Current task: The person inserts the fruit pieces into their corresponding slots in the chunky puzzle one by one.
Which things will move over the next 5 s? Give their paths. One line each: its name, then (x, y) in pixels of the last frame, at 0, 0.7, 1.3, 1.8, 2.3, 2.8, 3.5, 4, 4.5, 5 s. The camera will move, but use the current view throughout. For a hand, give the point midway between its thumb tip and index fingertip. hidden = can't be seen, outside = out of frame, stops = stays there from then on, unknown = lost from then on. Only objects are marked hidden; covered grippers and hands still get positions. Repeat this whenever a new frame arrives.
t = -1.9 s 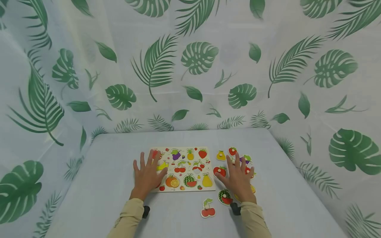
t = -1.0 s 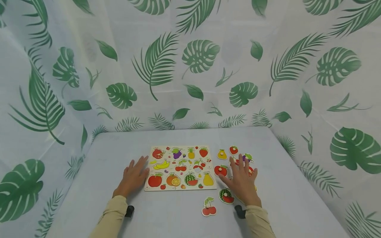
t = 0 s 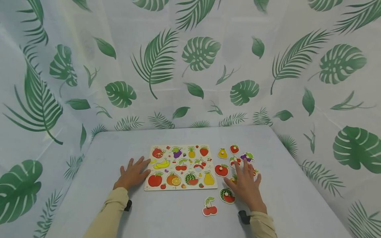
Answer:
red pomegranate puzzle piece: (252, 171) (252, 171) (252, 171) (252, 171) (252, 171) (248, 170) (229, 156) (194, 152) (168, 150) (156, 152)
right hand: (236, 171) (246, 162) (251, 145) (255, 158) (253, 170) (254, 169) (235, 156) (201, 151) (175, 151) (164, 151)

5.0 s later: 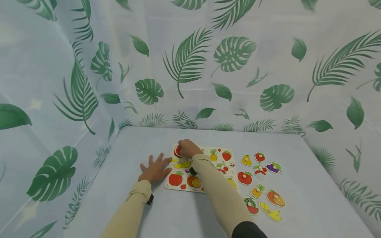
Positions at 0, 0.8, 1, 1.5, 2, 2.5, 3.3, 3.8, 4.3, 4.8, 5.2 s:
purple grapes puzzle piece: (274, 168) (274, 168) (274, 168) (274, 168) (274, 168) (274, 168) (274, 168) (272, 166) (272, 166) (270, 162) (260, 155)
right hand: (187, 151) (184, 151) (184, 151) (189, 148) (216, 144) (250, 145) (284, 161) (279, 167) (280, 167) (277, 162) (266, 156)

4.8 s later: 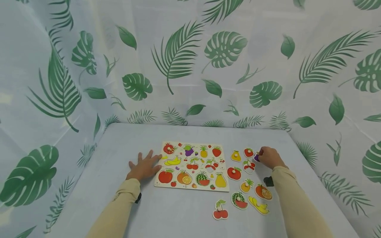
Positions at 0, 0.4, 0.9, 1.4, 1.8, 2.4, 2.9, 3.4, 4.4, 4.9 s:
purple grapes puzzle piece: (258, 157) (249, 151) (229, 141) (204, 143) (191, 148) (188, 150) stops
right hand: (265, 158) (255, 152) (233, 142) (209, 142) (198, 146) (192, 149) (192, 151) (192, 151) (218, 145) (240, 150)

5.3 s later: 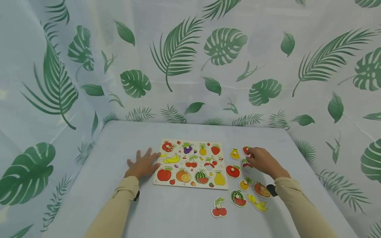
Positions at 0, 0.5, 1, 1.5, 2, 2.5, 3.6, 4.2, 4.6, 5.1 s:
yellow pineapple puzzle piece: (245, 184) (245, 184) (245, 184) (244, 183) (241, 174) (230, 161) (203, 147) (202, 149) stops
right hand: (251, 158) (252, 174) (248, 184) (248, 184) (245, 174) (233, 160) (211, 144) (206, 147) stops

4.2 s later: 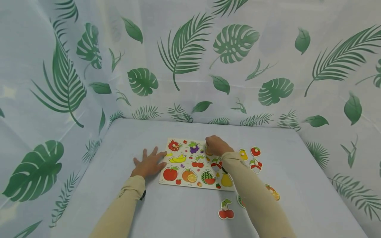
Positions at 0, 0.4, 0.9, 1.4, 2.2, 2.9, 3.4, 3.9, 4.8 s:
right hand: (213, 148) (213, 149) (214, 149) (214, 149) (224, 144) (255, 140) (261, 149) stops

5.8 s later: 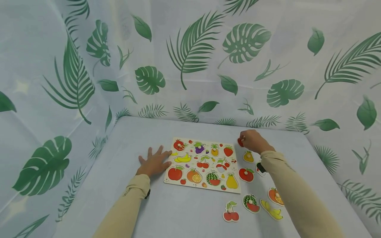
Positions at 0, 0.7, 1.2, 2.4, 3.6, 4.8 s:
red strawberry puzzle piece: (241, 141) (230, 149) stops
right hand: (247, 142) (235, 148) (234, 150) (233, 150) (256, 171) (273, 208)

